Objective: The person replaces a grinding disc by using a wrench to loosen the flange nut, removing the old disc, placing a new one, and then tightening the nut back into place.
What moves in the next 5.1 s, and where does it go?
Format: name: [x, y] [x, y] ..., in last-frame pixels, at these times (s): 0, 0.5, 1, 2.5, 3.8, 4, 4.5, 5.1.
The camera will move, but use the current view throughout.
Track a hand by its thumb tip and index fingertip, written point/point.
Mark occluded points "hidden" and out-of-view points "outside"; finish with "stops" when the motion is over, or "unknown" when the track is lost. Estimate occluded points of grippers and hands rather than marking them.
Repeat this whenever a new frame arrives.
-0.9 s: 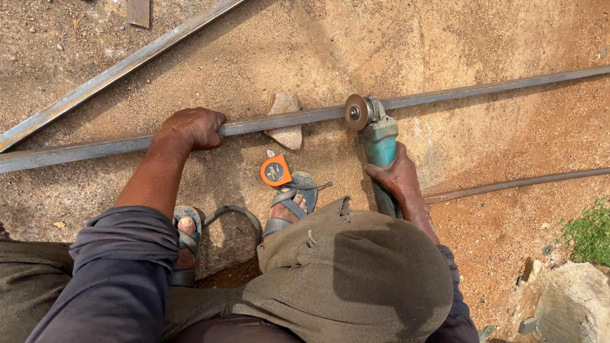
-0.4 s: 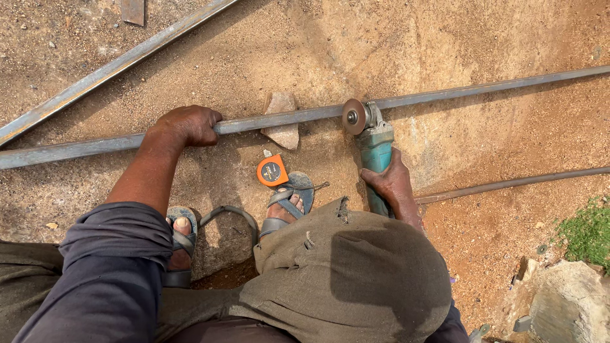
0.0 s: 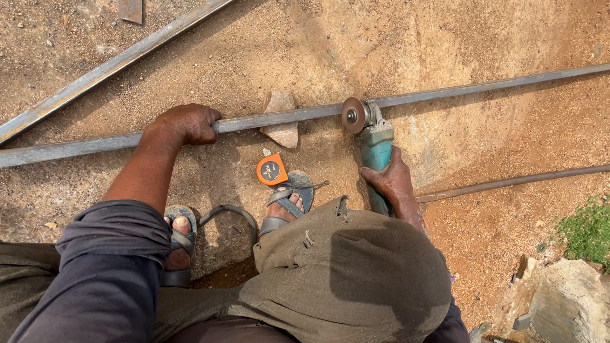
left hand: [210, 140]/[219, 131] [209, 138]/[218, 129] [210, 137]/[218, 127] [208, 142]/[202, 130] [208, 138]/[206, 130] stops

